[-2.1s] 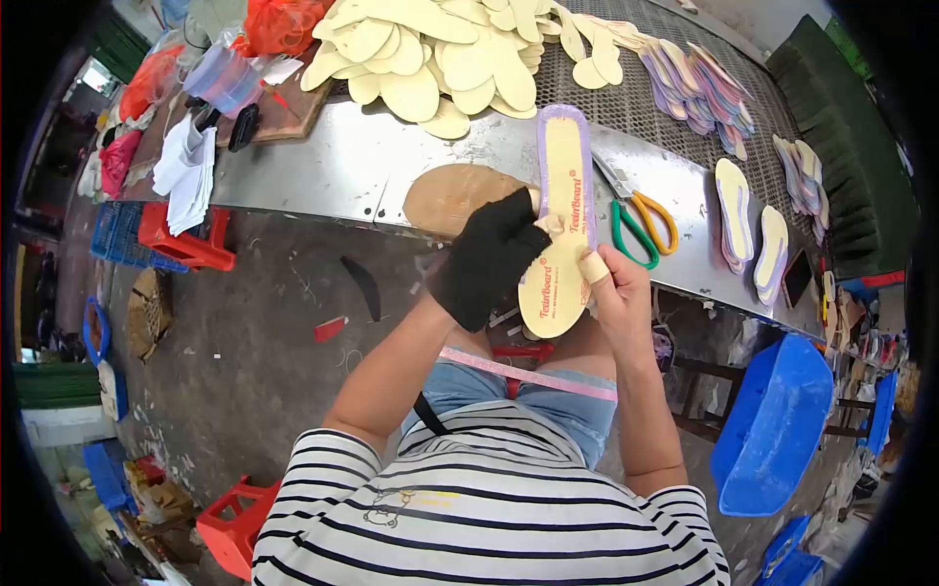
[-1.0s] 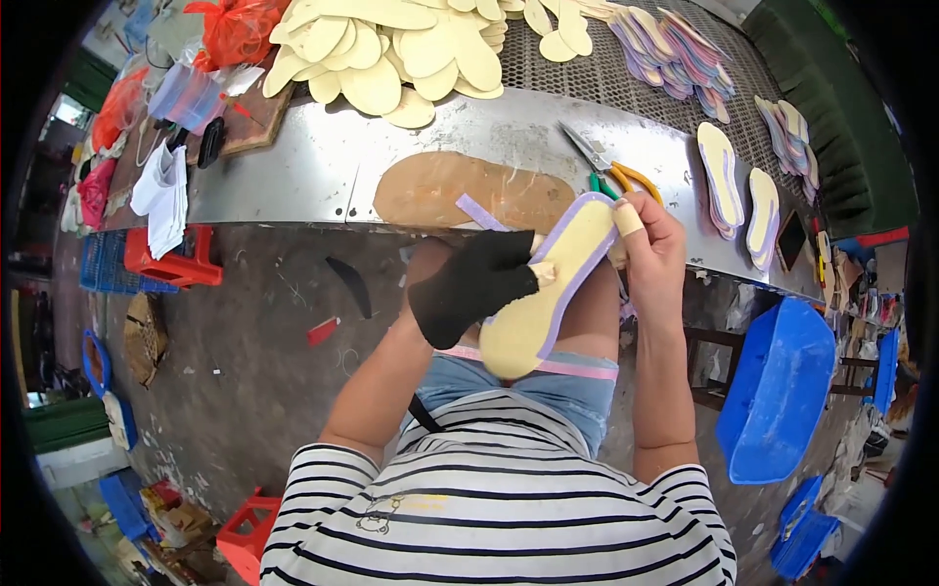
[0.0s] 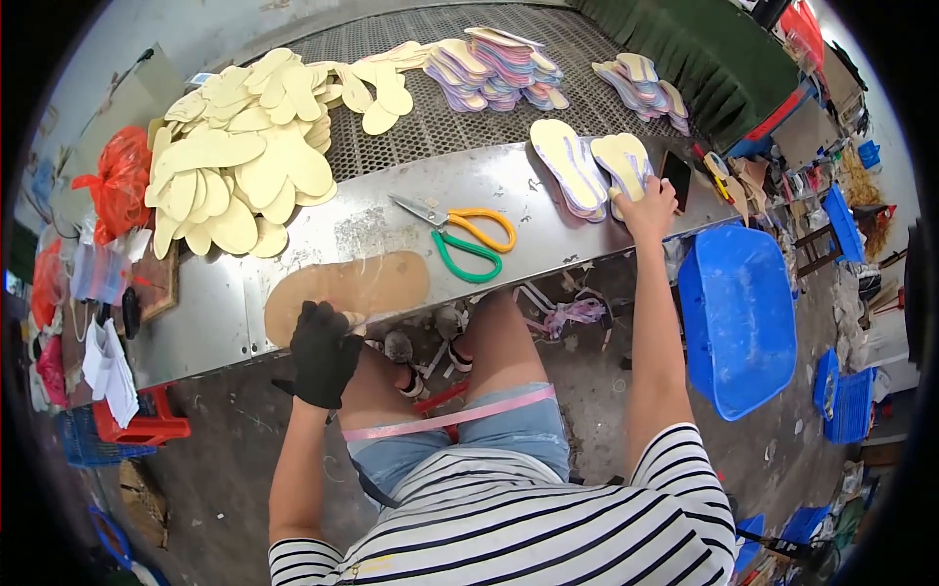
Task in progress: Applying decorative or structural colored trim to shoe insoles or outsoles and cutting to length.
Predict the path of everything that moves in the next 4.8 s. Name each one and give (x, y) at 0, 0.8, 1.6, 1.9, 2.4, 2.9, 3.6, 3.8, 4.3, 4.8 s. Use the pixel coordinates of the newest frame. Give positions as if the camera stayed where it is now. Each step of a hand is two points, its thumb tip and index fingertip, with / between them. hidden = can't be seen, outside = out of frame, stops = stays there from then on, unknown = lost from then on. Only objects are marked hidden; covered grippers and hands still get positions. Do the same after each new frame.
yellow insole with purple trim: (622, 164) (642, 172) stops
bunch of plain yellow insoles: hidden (311, 82) (311, 82) (311, 82) (295, 74) (301, 42) (313, 227) stops
pink trim strip: (452, 419) (475, 404) (426, 399) (426, 399) (426, 399) (426, 399) (426, 399) (440, 391) (318, 447) (345, 430)
left hand: (356, 333)/(355, 316) (413, 405)/(411, 385) (234, 112)/(215, 104) (225, 109)/(206, 111) (217, 99)/(198, 104) (199, 117)/(184, 108) (326, 430)/(338, 443) (349, 404)/(360, 407) (248, 400)/(235, 369) (217, 354)/(222, 330)
right hand: (620, 196)/(651, 179) (685, 186)/(701, 189) (462, 214)/(456, 185) (307, 120)/(316, 86) (287, 97)/(291, 77) (336, 44)/(322, 30) (409, 299)/(397, 283) (408, 374)/(398, 364) (345, 393)/(329, 375) (436, 399)/(440, 394)

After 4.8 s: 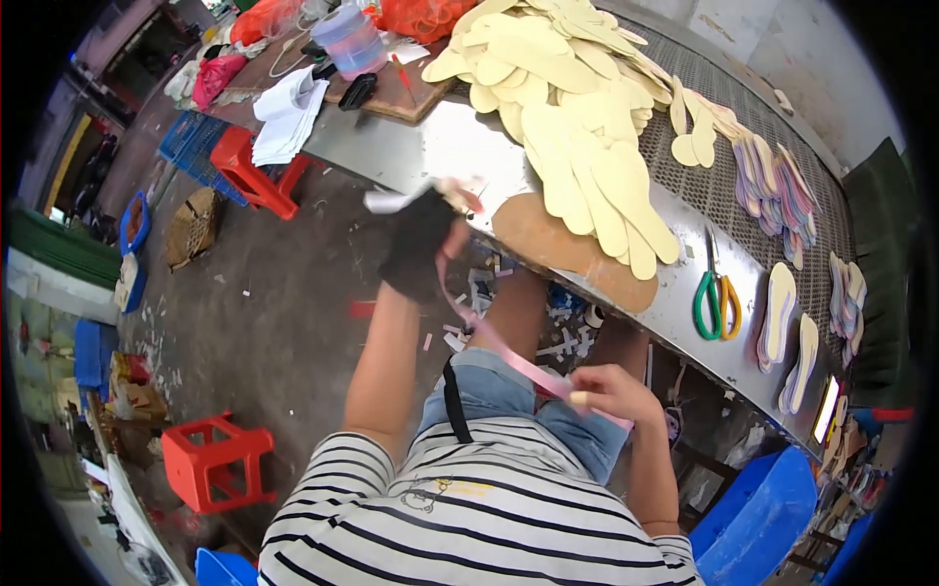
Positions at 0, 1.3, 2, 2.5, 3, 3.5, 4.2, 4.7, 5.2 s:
green and orange scissors: (714, 290) (711, 279) (615, 384) (699, 330) (725, 278) stops
pink trim strip: (506, 352) (584, 316) (565, 344) (592, 337) (616, 267) (628, 314) (611, 343) (619, 343) (617, 336)
yellow insole, size 319: hidden hidden hidden hidden (636, 214) (638, 252) (605, 232) (611, 258) (610, 258)
left hand: (450, 196)/(467, 183) (585, 318)/(590, 318) (570, 329)/(574, 334) (589, 338)/(587, 340) (628, 290)/(633, 275) (621, 257)/(632, 248) (602, 252)/(595, 178) (601, 256)/(599, 213) (608, 273)/(609, 230)
right hand: (573, 388)/(574, 388) (717, 302)/(730, 287) (598, 411)/(618, 392) (694, 353)/(708, 346) (676, 233)/(681, 225) (668, 269)/(671, 258) (632, 308)/(623, 301) (663, 279)/(657, 271) (653, 259)/(650, 252)

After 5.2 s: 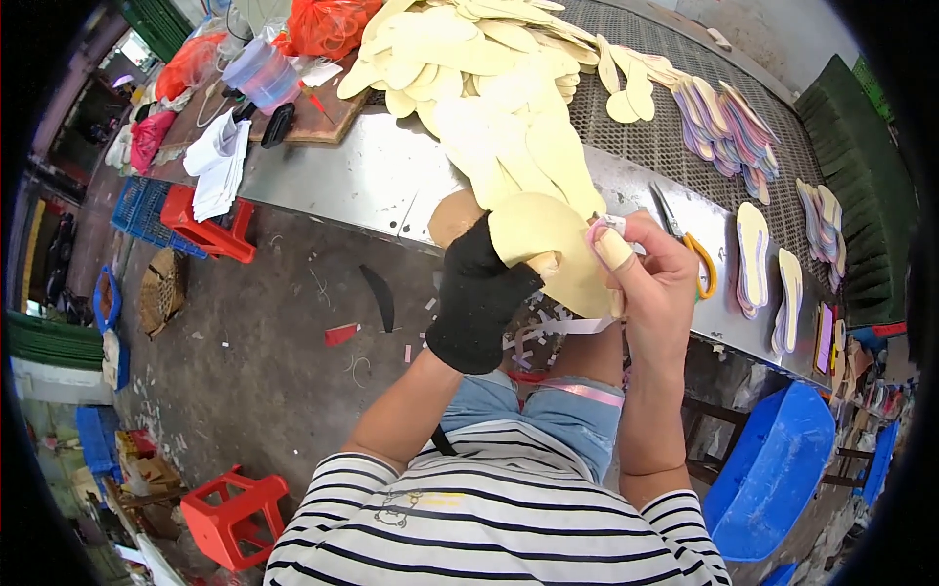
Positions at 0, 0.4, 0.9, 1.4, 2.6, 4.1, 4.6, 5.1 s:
pink trim strip: (581, 325) (584, 330) (593, 285) (579, 262) (541, 254) (566, 278) (549, 300) (576, 305)
yellow insole, size 319: (552, 249) (554, 251) (528, 240) (536, 239) (503, 211) (529, 222) (518, 312) (474, 362)
left hand: (552, 266)/(545, 219) (556, 266)/(552, 215) (550, 213)/(559, 177) (553, 217)/(557, 184) (537, 206)/(533, 192) (562, 264)/(555, 230) (502, 326)/(507, 284) (517, 358)/(522, 341)
right hand: (600, 241)/(595, 234) (598, 248)/(609, 240) (592, 249)/(585, 237) (572, 274)/(572, 268) (556, 289)/(553, 282) (573, 229)/(564, 211) (546, 316)/(541, 292) (631, 290)/(630, 282)

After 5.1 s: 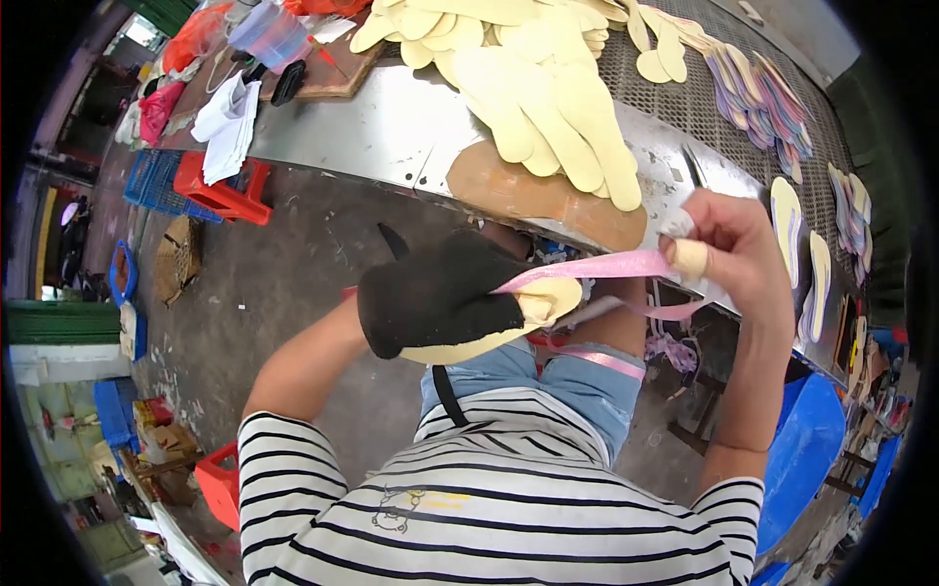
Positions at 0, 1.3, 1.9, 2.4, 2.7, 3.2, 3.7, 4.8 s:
green and orange scissors: (693, 173) (693, 173) (693, 173) (693, 173) (706, 212) (608, 337) (597, 318) (707, 222)
pink trim strip: (609, 265) (565, 222) (555, 222) (574, 274) (574, 281) (534, 221) (550, 225) (619, 369)
yellow insole, size 319: (491, 325) (537, 241) (484, 196) (519, 262) (524, 273) (491, 241) (508, 239) (585, 282)
left hand: (540, 323)/(546, 303) (549, 158)/(551, 154) (515, 182)/(527, 183) (546, 240)/(557, 246) (537, 239)/(554, 234) (496, 193)/(523, 190) (525, 203)/(541, 204) (590, 245)/(589, 241)
right hand: (671, 252)/(669, 243) (567, 254)/(573, 249) (578, 235)/(572, 236) (691, 194)/(697, 189) (721, 248)/(735, 229) (594, 371)/(617, 330) (581, 350)/(615, 333) (641, 230)/(631, 233)

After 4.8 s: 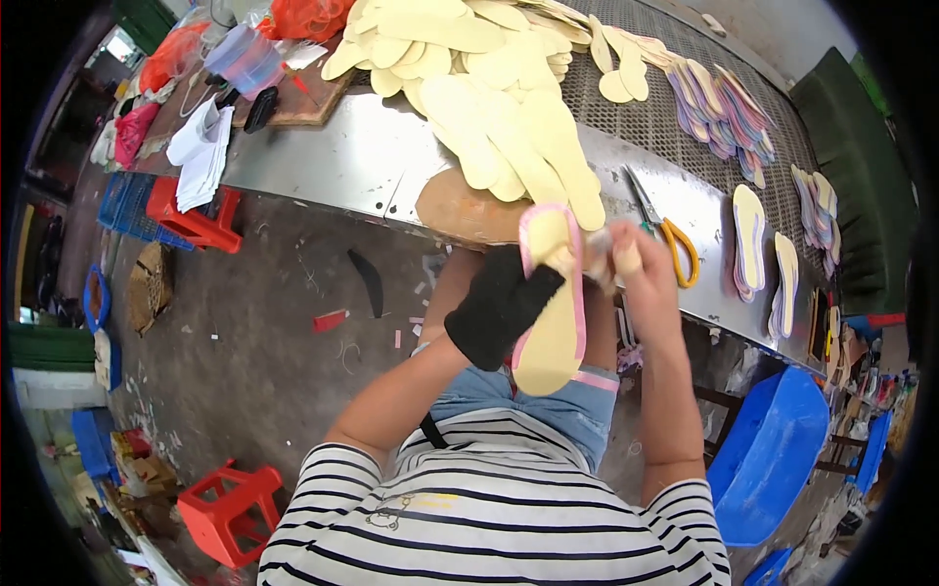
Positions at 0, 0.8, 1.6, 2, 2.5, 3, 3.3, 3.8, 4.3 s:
yellow insole, size 319: (552, 300) (539, 283) (550, 260) (548, 303) (550, 318) (565, 297) (570, 313) (584, 311) (620, 317)
left hand: (554, 265)/(554, 262) (539, 187)/(550, 191) (538, 189)/(556, 193) (542, 220)/(562, 225) (573, 238)/(574, 244) (558, 249)/(567, 245) (563, 309)/(581, 310) (572, 310)/(556, 315) (560, 339)/(565, 326)
right hand: (602, 248)/(593, 251) (561, 231)/(574, 249) (576, 271)/(582, 286) (562, 296)/(549, 307) (588, 230)/(591, 247) (617, 213)/(607, 226) (634, 209)/(609, 215) (637, 243)/(625, 251) (662, 246)/(654, 235)

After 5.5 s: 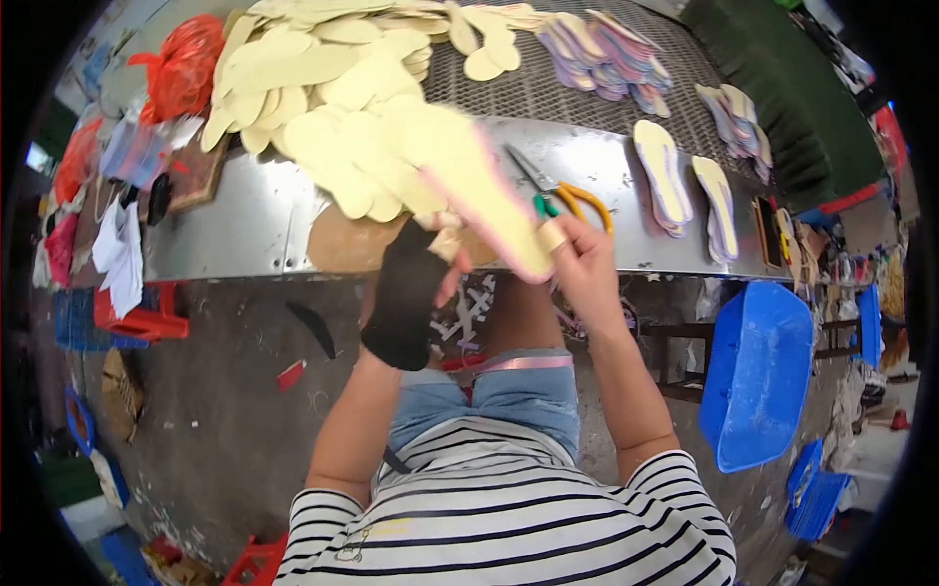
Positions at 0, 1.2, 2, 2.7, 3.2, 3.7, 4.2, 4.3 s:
pink trim strip: (525, 363) (444, 210) (459, 279) (481, 317) (483, 318) (485, 320) (482, 298) (435, 214)
yellow insole, size 319: (477, 188) (653, 166) stops
plain yellow insole: hidden (463, 90) (435, 221) (359, 209) (384, 230) (397, 237) (366, 229) (366, 231)
left hand: (450, 240)/(460, 227) (438, 224)/(437, 207) (428, 237)/(436, 215) (353, 208)/(341, 176) (409, 238)/(395, 205) (419, 250)/(405, 211) (361, 190)/(366, 154) (363, 198)/(366, 158)
right hand: (545, 229)/(541, 246) (515, 138)/(523, 126) (496, 219)/(491, 207) (470, 262)/(466, 256) (455, 202)/(446, 186) (444, 213)/(460, 209) (434, 224)/(435, 223) (438, 233)/(452, 230)

